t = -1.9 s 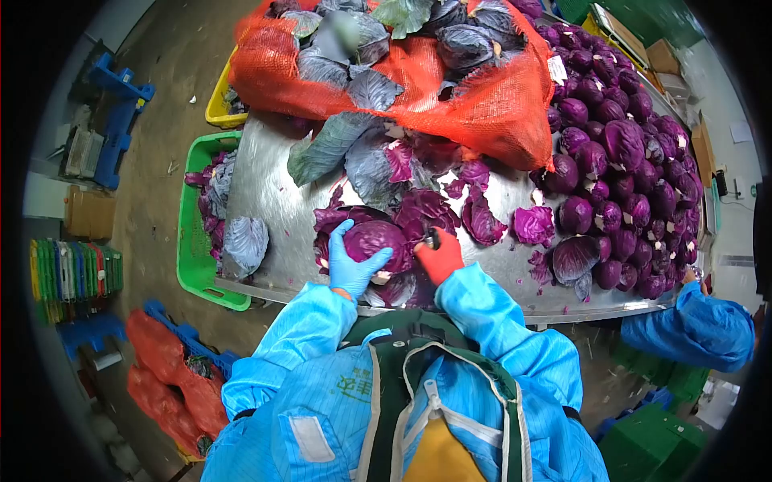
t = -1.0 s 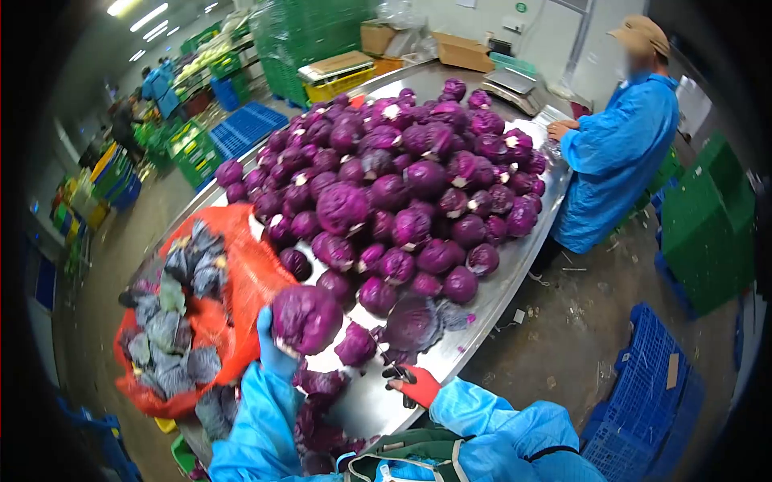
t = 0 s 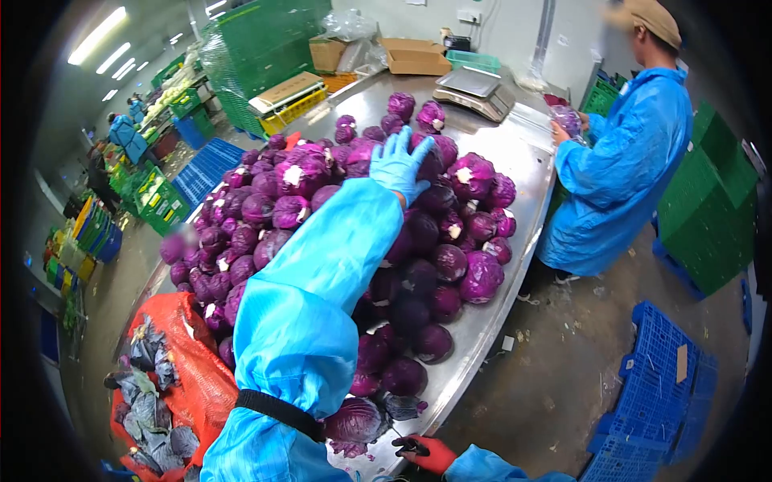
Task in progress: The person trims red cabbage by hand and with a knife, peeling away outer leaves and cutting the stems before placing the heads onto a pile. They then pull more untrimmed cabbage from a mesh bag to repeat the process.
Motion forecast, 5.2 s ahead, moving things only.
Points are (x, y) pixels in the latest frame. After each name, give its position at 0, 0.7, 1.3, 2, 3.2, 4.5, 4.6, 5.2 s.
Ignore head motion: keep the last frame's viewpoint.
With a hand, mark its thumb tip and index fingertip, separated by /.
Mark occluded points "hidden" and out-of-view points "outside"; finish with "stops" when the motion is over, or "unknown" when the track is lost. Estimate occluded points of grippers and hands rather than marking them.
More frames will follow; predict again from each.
trimming knife: (407, 443) (409, 444) (479, 217) (455, 136) (444, 62) (244, 474) (258, 476) (292, 467)
red cabbage head with pale stem: (169, 368) (169, 368) (169, 368) (169, 368) (169, 368) (169, 368) (169, 368) (174, 386)
loose purple cabbage leaf: (431, 117) (431, 117) (431, 117) (431, 117) (427, 85) outside stops
left hand: (424, 185)/(430, 138) (411, 219)/(406, 190) (244, 361)/(238, 336) (228, 375)/(220, 365) (244, 391)/(235, 381) outside (147, 463)/(138, 457) (171, 362)/(164, 353)
right hand: (403, 453)/(397, 442) (401, 451)/(395, 438) (465, 228)/(466, 218) (452, 138)/(460, 137) (434, 68)/(438, 66) outside outside (291, 478)/(292, 472)

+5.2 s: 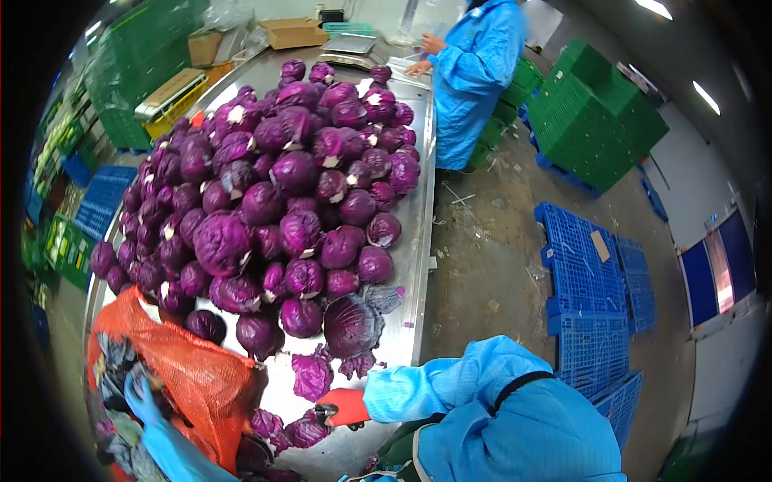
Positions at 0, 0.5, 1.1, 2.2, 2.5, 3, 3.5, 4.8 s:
trimming knife: (323, 412) (330, 398) (180, 432) outside outside outside (316, 454) outside
red cabbage head with pale stem: (155, 424) (168, 425) (191, 464) outside outside outside outside outside
left hand: (143, 381)/(131, 376) (161, 427)/(151, 428) (193, 473)/(192, 472) outside outside outside outside outside
right hand: (330, 425)/(325, 420) (338, 408)/(323, 405) (179, 438)/(193, 438) outside outside outside (328, 466)/(314, 450) outside/(305, 477)

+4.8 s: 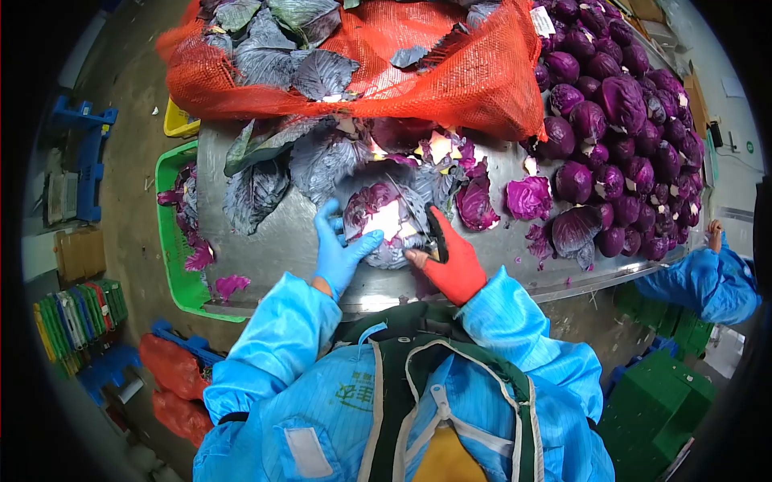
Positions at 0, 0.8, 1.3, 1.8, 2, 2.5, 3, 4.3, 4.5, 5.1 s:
trimming knife: (432, 229) (463, 170) (402, 210) (406, 190) (426, 150) (462, 150) (427, 178) (415, 210) (409, 213) (408, 185)
red cabbage head with pale stem: (382, 222) (404, 230) (395, 225) (403, 212) (414, 204) (404, 217) (386, 227) (394, 230) (395, 230) (398, 213)
left hand: (379, 236)/(340, 207) (415, 256)/(368, 208) (415, 250)/(372, 198) (412, 218)/(376, 184) (419, 198)/(380, 170) (412, 238)/(390, 196) (397, 247)/(363, 197) (401, 250)/(373, 191) (415, 246)/(372, 196) (416, 225)/(374, 185)
right hand: (410, 257)/(431, 212) (463, 190)/(467, 184) (429, 238)/(428, 194) (430, 212)/(435, 176) (439, 173)/(443, 155) (461, 163)/(469, 156) (421, 208)/(442, 181) (426, 227)/(423, 188) (424, 234)/(427, 191) (427, 212)/(432, 181)

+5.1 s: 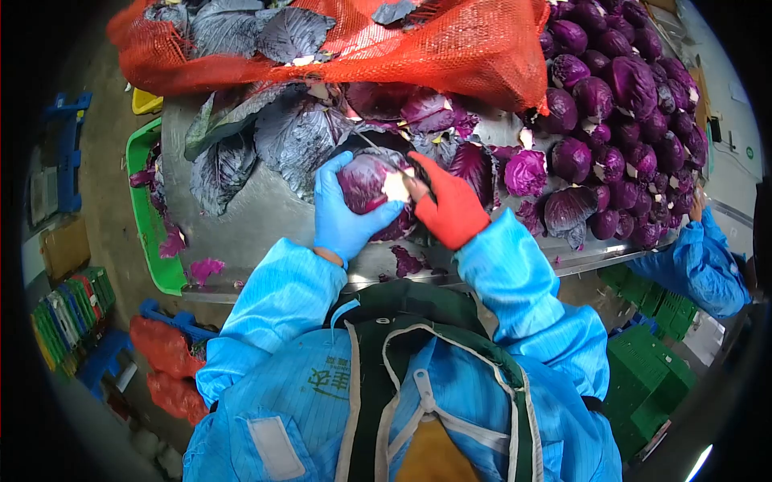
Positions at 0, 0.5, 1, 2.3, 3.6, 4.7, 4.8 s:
trimming knife: (388, 160) (394, 185) (381, 191) (420, 172) (387, 181) (429, 163) (398, 216)
red cabbage head with pale stem: (376, 193) (348, 212) (375, 204) (346, 213) (361, 211) (325, 233) (325, 233)
left hand: (397, 208)/(349, 160) (357, 227)/(302, 181) (397, 236)/(341, 164) (361, 236)/(303, 183) (375, 245)/(329, 165) (338, 228)/(308, 190) (334, 225)/(301, 190)
right hand: (410, 193)/(416, 155) (427, 209)/(426, 191) (408, 229)/(420, 181) (445, 196)/(445, 180) (376, 203)/(385, 165) (402, 222)/(429, 177) (382, 249)/(413, 190)

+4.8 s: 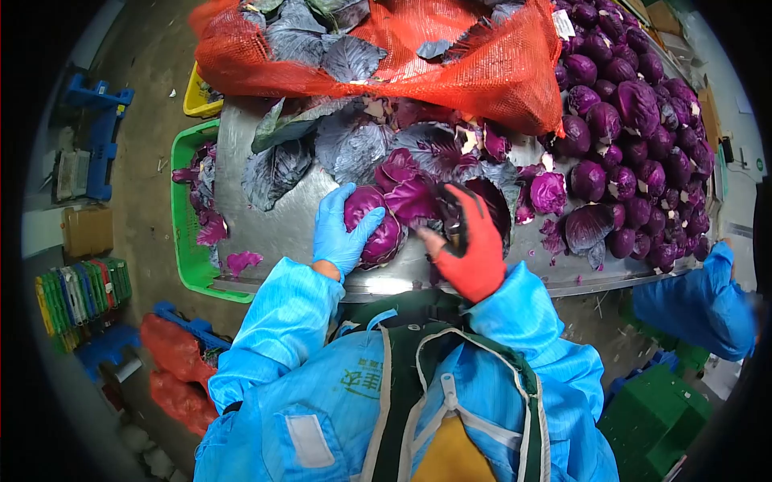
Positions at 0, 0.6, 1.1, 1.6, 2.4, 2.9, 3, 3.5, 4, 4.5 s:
trimming knife: (442, 202) (392, 185) (404, 184) (434, 179) (415, 200) (418, 208) (419, 198) (428, 220) (431, 198) (402, 196)
red cabbage head with pale stem: (372, 225) (373, 222) (354, 233) (376, 238) (404, 243) (390, 237) (391, 235) (386, 237) (389, 232) (383, 225)
left hand: (382, 217)/(354, 187) (390, 225)/(355, 185) (357, 250)/(330, 203) (394, 250)/(336, 198) (427, 266)/(382, 201) (400, 251)/(358, 197) (404, 262)/(366, 194) (390, 245)/(364, 200) (390, 230)/(363, 198) (363, 205)/(373, 210)
right hand: (426, 230)/(455, 182) (398, 220)/(413, 189) (396, 201)/(404, 185) (422, 195)/(431, 147) (427, 227)/(433, 206) (423, 236)/(425, 204) (428, 236)/(427, 205) (425, 240)/(422, 206) (435, 209)/(437, 191) (412, 236)/(426, 196)

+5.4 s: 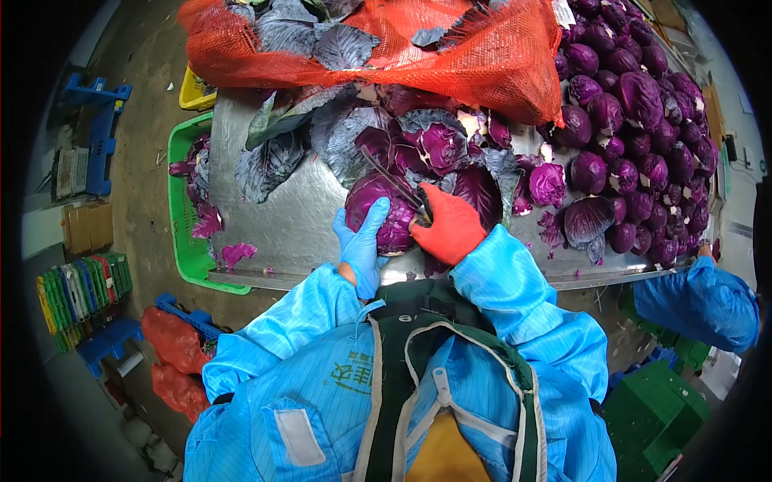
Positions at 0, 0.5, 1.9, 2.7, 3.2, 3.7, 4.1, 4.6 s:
trimming knife: (397, 183) (412, 161) (377, 181) (399, 154) (433, 160) (357, 217) (374, 186) (398, 196)
red cabbage head with pale stem: (381, 213) (379, 216) (366, 198) (356, 207) (361, 221) (369, 215) (369, 216) (379, 221)
left hand: (382, 202)/(353, 207) (372, 214)/(312, 183) (391, 223)/(338, 175) (362, 234)/(325, 186) (376, 231)/(328, 192) (390, 240)/(352, 190) (395, 238)/(351, 182) (395, 250)/(356, 182)
right hand: (407, 226)/(425, 186) (420, 211)/(432, 189) (398, 216)/(409, 170) (402, 169)/(405, 157) (422, 168)/(440, 133) (387, 244)/(389, 191) (397, 215)/(397, 179) (389, 224)/(399, 179)

